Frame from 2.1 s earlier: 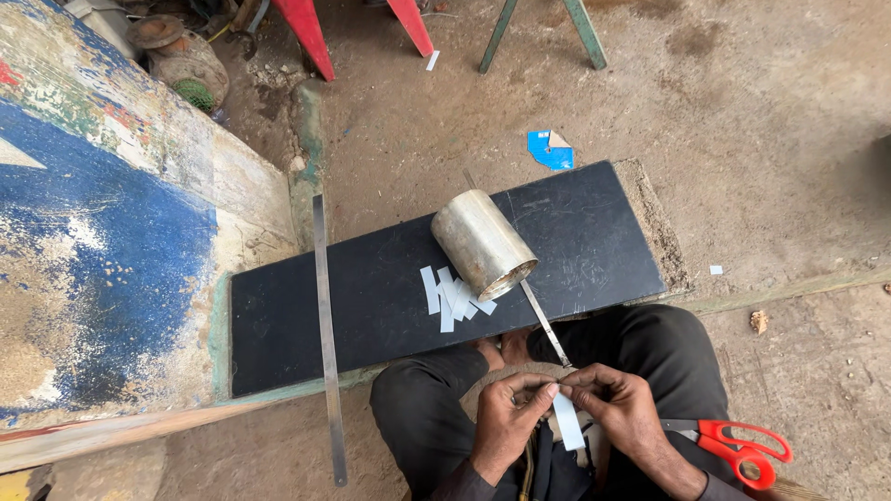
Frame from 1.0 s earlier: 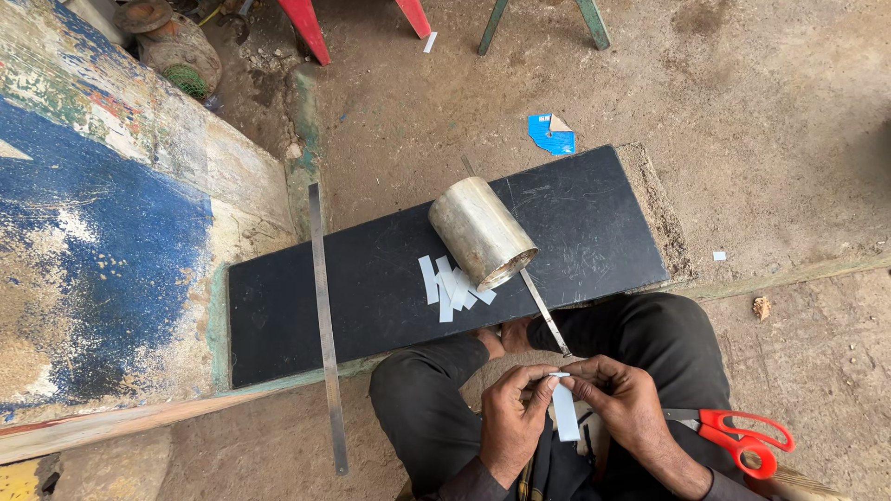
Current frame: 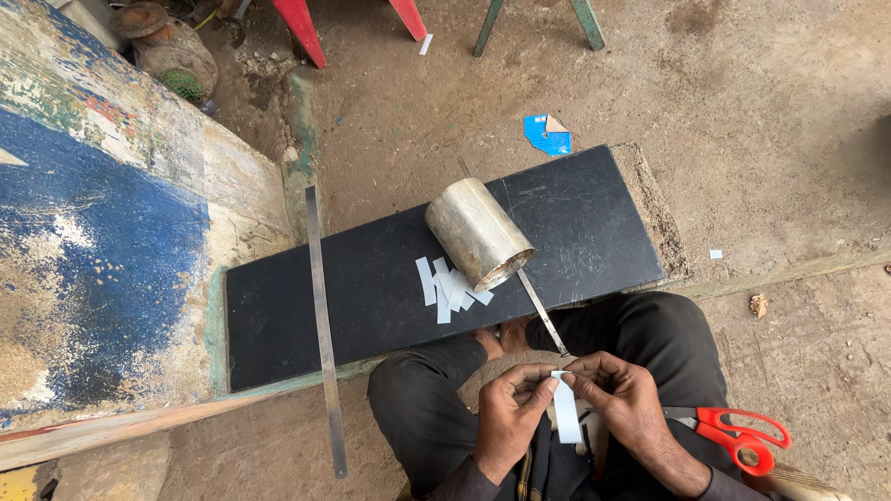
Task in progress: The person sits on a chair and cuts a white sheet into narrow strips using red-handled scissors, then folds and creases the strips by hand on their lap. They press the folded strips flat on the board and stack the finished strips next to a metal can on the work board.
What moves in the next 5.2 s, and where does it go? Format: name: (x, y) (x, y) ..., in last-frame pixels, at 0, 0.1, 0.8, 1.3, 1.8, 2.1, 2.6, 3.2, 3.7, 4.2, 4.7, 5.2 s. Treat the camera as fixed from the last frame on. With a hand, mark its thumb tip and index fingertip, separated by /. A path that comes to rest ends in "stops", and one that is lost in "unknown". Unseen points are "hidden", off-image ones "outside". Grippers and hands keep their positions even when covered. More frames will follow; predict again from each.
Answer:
white strip: (565, 409) (567, 411) (560, 408) (568, 429) (570, 413) (574, 412) (574, 412) (572, 412) (566, 415) (571, 414) (568, 420) (564, 423)
left hand: (555, 383)/(555, 375) (556, 382)/(556, 376) (554, 378)/(555, 373) (557, 388)/(562, 395) (552, 373)/(560, 381) (560, 382)/(563, 379) (560, 385)/(560, 378) (560, 386)/(560, 380) (559, 388)/(559, 381) (559, 388)/(561, 381) (558, 393)/(558, 388) (563, 395)/(559, 389)
right hand: (571, 382)/(568, 374) (573, 383)/(570, 374) (572, 385)/(568, 373) (571, 387)/(571, 396) (574, 383)/(570, 377) (579, 385)/(573, 376) (577, 388)/(572, 377) (576, 390)/(571, 372) (574, 392)/(571, 382) (576, 392)/(577, 381) (577, 396)/(571, 385) (577, 399)/(573, 389)

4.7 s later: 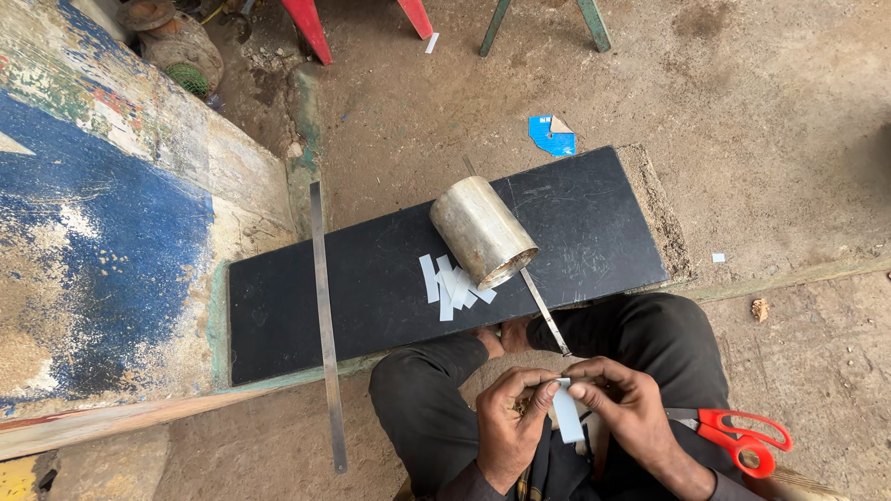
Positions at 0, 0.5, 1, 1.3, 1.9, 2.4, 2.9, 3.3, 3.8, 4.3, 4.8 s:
white strip: (567, 412) (562, 415) (567, 412) (564, 411) (568, 411) (571, 411) (578, 414) (576, 422) (580, 415) (584, 409) (531, 332)
left hand: (557, 385)/(557, 380) (561, 387)/(558, 381) (562, 384)/(563, 380) (559, 385)/(559, 384) (562, 385)/(560, 381) (564, 385)/(562, 380) (558, 384)/(561, 383) (561, 391)/(557, 388) (562, 389)/(562, 387) (565, 389)/(565, 388) (535, 344)/(528, 338)

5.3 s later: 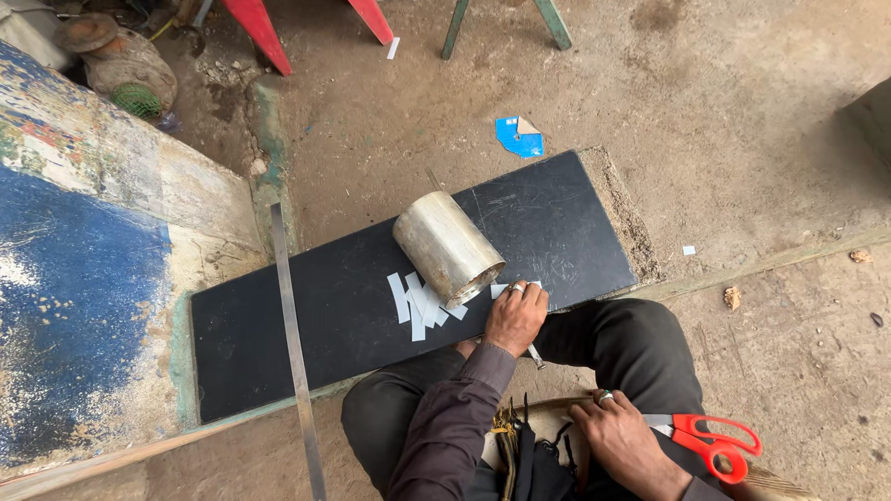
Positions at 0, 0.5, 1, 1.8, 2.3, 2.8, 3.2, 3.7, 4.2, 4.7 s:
red-handled scissors: (700, 437) (589, 329) (682, 362) (629, 258) stops
left hand: (542, 297)/(540, 291) (560, 315)/(541, 279) (569, 326)/(539, 279) (566, 327)/(535, 282) (565, 326)/(535, 282) (565, 327)/(533, 283) (566, 328)/(533, 283) (565, 325)/(534, 282) (555, 320)/(524, 282) (550, 321)/(524, 281)
right hand: (585, 426)/(571, 404) (590, 338)/(585, 321) (588, 324)/(584, 313) (542, 275)/(535, 268) (549, 281)/(532, 264) (545, 284)/(527, 262) (534, 281)/(524, 263) (541, 272)/(525, 263) (547, 283)/(523, 266) (550, 292)/(526, 273)

